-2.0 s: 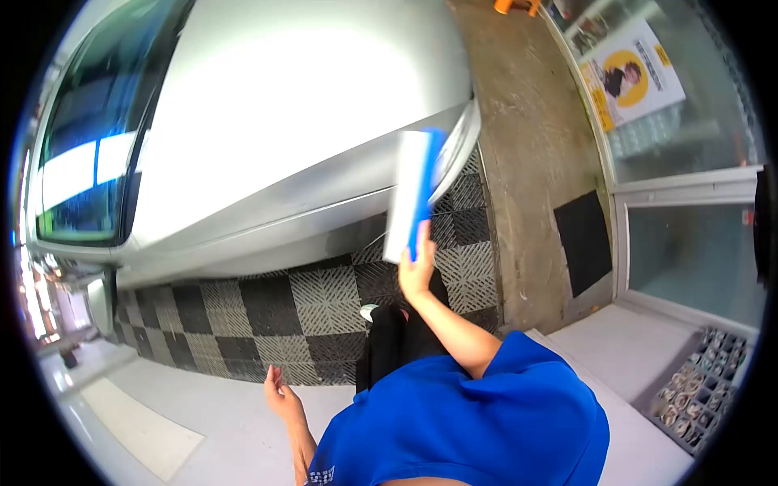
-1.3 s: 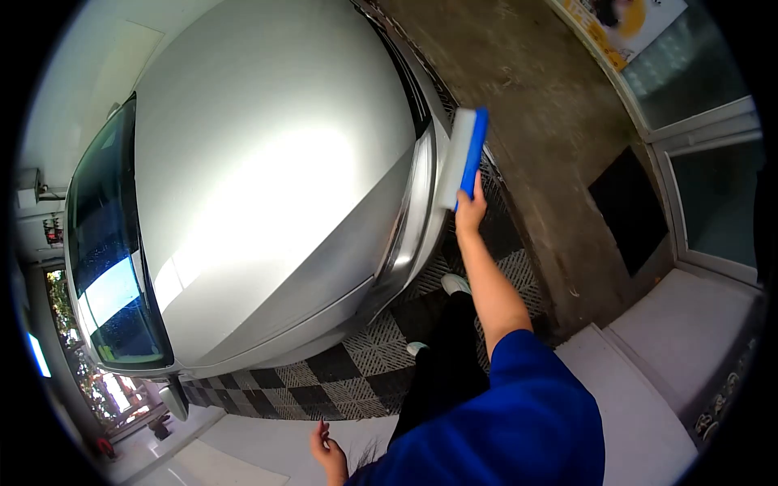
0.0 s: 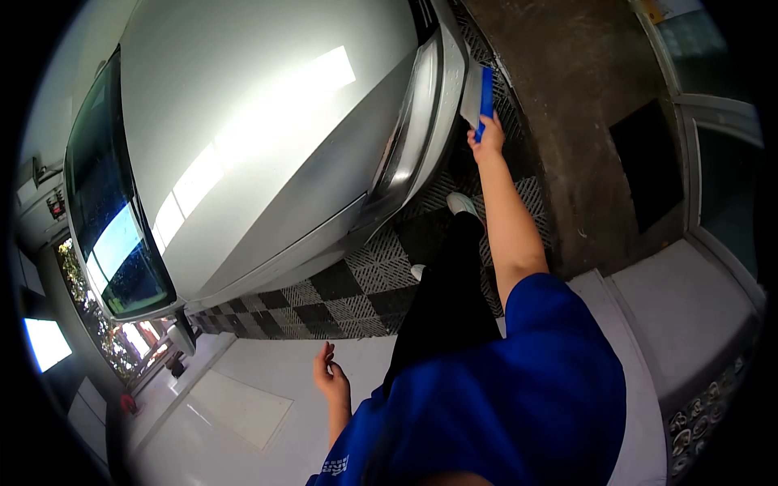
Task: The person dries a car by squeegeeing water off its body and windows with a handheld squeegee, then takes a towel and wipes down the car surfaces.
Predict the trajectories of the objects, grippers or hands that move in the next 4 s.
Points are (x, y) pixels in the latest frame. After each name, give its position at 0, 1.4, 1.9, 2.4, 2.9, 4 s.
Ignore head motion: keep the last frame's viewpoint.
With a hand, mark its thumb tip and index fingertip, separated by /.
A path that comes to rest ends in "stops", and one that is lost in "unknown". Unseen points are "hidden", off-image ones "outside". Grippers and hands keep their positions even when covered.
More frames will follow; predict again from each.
blue handheld squeegee: (481, 100) (321, 322) (312, 233) (257, 296) (185, 349) (86, 219)
left hand: (331, 364)/(327, 343) (346, 347)/(356, 329) (351, 250)/(332, 258) (273, 298)/(274, 303) (202, 356)/(196, 361) (90, 222)/(92, 219)
right hand: (480, 114)/(489, 106) (364, 338)/(346, 320) (423, 254)/(402, 214) (221, 283)/(205, 274) (187, 275)/(175, 268) (160, 222)/(145, 208)

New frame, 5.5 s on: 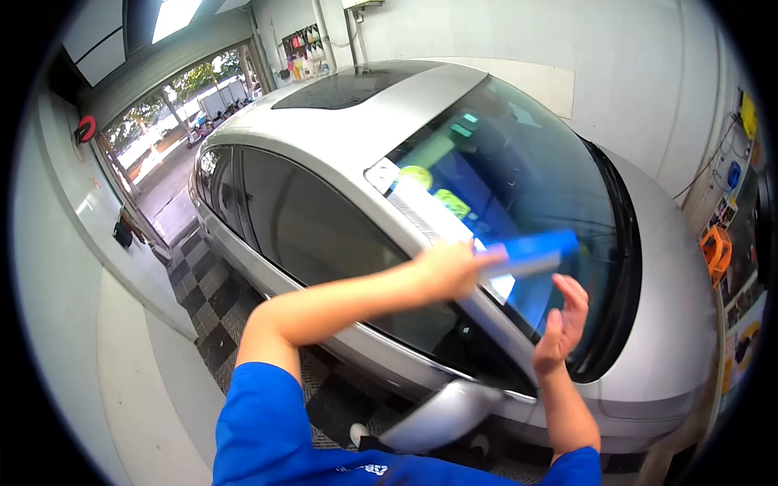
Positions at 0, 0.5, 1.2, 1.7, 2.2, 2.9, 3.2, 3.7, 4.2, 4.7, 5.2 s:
blue handheld squeegee: (520, 254) (366, 128) (418, 99) (325, 75) (315, 97) (217, 111) (260, 97) (221, 108) (202, 138) (207, 129) (213, 147)
left hand: (474, 270)/(502, 249) (344, 130)/(355, 114) (407, 97)/(421, 86) (318, 79)/(320, 74) (308, 98)/(319, 85) (213, 117)/(215, 109) (256, 100)/(262, 91) (218, 114)/(220, 107) (198, 148)/(200, 140) (207, 131)/(210, 123) (213, 149)/(213, 146)
right hand: (554, 309)/(560, 279) (392, 215)/(397, 201) (395, 222)/(408, 214) (401, 226)/(413, 220) (298, 153)/(305, 140) (267, 124)/(272, 129) (289, 127)/(294, 136) (242, 117)/(246, 109) (207, 138)/(210, 131) (208, 139)/(211, 138) (215, 140)/(218, 138)

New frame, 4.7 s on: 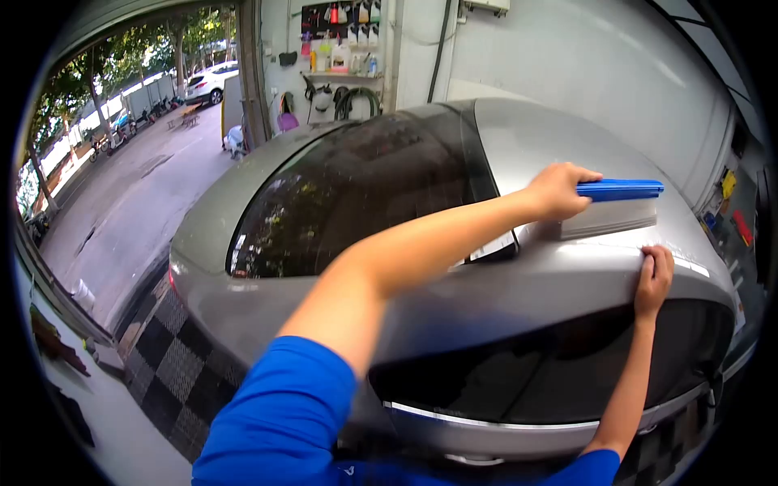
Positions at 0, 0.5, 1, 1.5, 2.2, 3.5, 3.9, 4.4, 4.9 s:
blue handheld squeegee: (610, 199) (254, 178) (285, 216) (180, 231) (197, 181) (222, 249) (242, 207) (200, 262) (195, 376)
left hand: (584, 197)/(597, 174) (257, 184)/(253, 174) (258, 250)/(254, 222) (164, 249)/(161, 235) (206, 204)/(206, 187) (215, 260)/(214, 247) (241, 214)/(239, 209) (194, 272)/(194, 268) (192, 371)/(188, 371)
right hand: (652, 255)/(647, 251) (659, 262)/(654, 256) (317, 267)/(327, 244) (240, 266)/(243, 253) (220, 262)/(227, 249) (218, 255)/(233, 249) (216, 253)/(234, 247) (220, 255)/(229, 244) (189, 275)/(189, 266)

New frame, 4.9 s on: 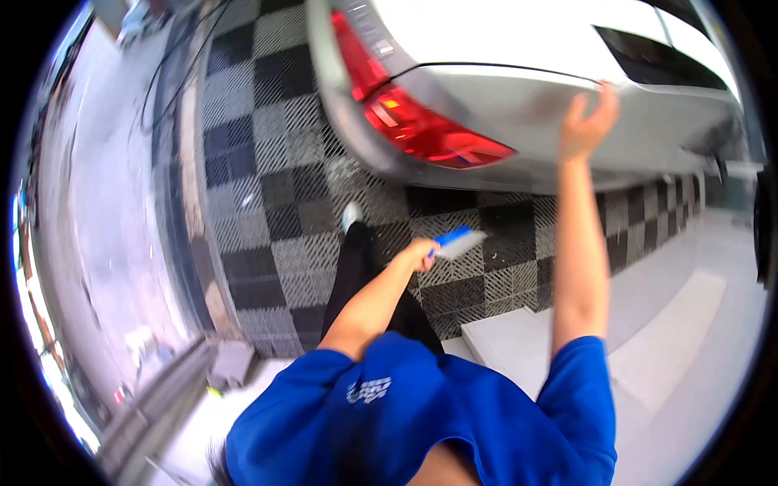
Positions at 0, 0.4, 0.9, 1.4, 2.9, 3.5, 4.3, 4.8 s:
blue handheld squeegee: (455, 242) (539, 254) (592, 147) (592, 176) (641, 194) (626, 193) (701, 129) (741, 137)
left hand: (439, 242)/(434, 247) (472, 319)/(489, 271) (516, 47)/(530, 17) (517, 64)/(527, 39) (519, 67)/(529, 37) (699, 77)/(694, 60) (700, 84)/(697, 70) (734, 111)/(732, 99)
right hand: (581, 91)/(602, 79) (499, 271)/(510, 267) (558, 188)/(586, 183) (558, 192)/(580, 200) (621, 191)/(638, 204) (611, 199)/(612, 204) (686, 161)/(701, 155) (731, 157)/(739, 150)

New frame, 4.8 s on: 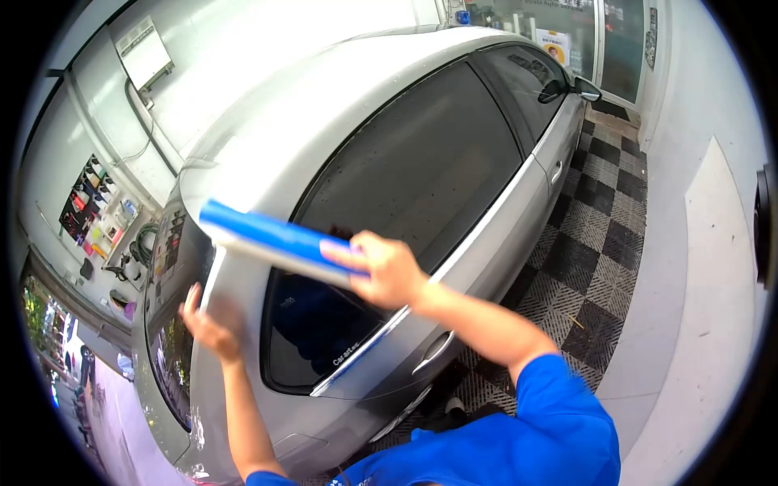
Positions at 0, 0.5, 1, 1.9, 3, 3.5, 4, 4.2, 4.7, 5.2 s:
blue handheld squeegee: (282, 243) (330, 238) (410, 248) (483, 356) (452, 308) (550, 225) (552, 112) (536, 73) (560, 69) (557, 107)
left hand: (199, 307)/(197, 285) (215, 220)/(221, 207) (204, 213)/(207, 204) (192, 188)/(183, 184) (261, 165)/(249, 155) (243, 191)/(232, 181) (249, 185)/(233, 181) (441, 45)/(435, 33) (543, 56)/(531, 53) (563, 89)/(554, 91)
right hand: (356, 273)/(329, 247) (400, 259)/(385, 253) (459, 299)/(457, 278) (485, 350)/(484, 354) (444, 346)/(459, 343) (528, 239)/(533, 240) (550, 130)/(561, 122) (543, 101)/(551, 86) (562, 87)/(569, 79) (570, 127)/(572, 117)

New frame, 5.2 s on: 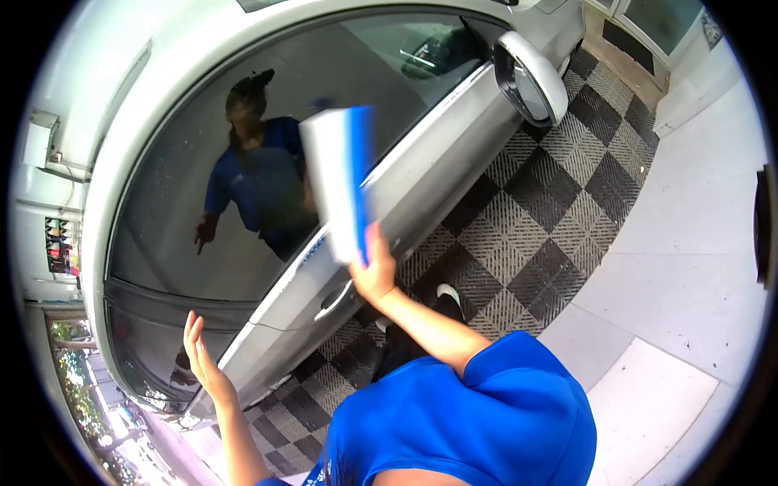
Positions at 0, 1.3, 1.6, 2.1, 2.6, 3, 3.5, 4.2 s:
blue handheld squeegee: (346, 185) (300, 359) (240, 447) (219, 453) (202, 434) (187, 413) (151, 356) (112, 317)
left hand: (197, 340)/(199, 317) outside (241, 484)/(240, 479) outside (193, 464)/(192, 463) (222, 455)/(225, 456) (168, 402)/(171, 403) (110, 319)/(110, 315)
right hand: (358, 250)/(374, 219) (293, 354)/(291, 356) (239, 444)/(246, 443) (216, 449)/(216, 450) (201, 433)/(202, 432) (184, 410)/(186, 409) (151, 358)/(152, 356) (112, 311)/(112, 315)

